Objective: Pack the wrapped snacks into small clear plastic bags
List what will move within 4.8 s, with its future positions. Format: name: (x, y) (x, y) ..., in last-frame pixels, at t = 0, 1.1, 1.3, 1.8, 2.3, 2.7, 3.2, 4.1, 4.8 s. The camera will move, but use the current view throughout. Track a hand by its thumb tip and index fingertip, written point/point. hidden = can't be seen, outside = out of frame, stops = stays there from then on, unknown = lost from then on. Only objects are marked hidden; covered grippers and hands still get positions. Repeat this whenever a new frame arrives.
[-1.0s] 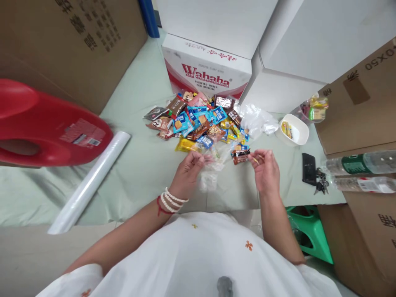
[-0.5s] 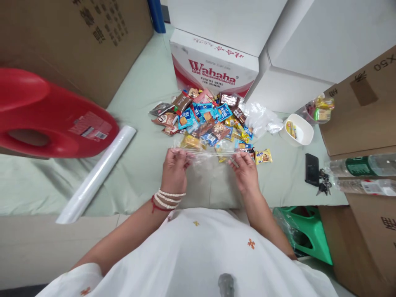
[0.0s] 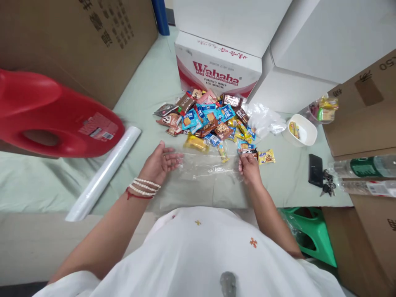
clear plastic wrap sheet: (207, 167) (209, 179) (208, 181) (213, 182) (208, 181) stops
bunch of yellow snack sticks: (222, 152) (222, 152) (222, 152) (222, 152) (222, 152) (226, 149) (247, 131) (258, 147) (202, 179)
left hand: (169, 142)/(174, 151) (183, 171)/(169, 163) (163, 168)/(157, 167) (192, 181)/(186, 184) (161, 178)/(162, 176) (199, 185)/(204, 172) (205, 175)/(212, 164) (193, 176)/(195, 161) (191, 177)/(195, 162)
right hand: (240, 152)/(244, 158) (241, 163)/(241, 167) (242, 171)/(241, 174) (245, 171)/(244, 172) (244, 159)/(244, 155) (230, 155)/(230, 152) (243, 131)/(246, 128) (252, 142)/(254, 139) (205, 188)/(203, 170)

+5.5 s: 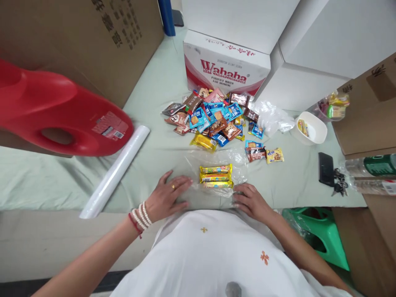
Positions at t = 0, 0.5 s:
left hand: (186, 200)/(193, 185) (179, 166)/(175, 163)
right hand: (237, 206)/(233, 200) (244, 172)/(243, 175)

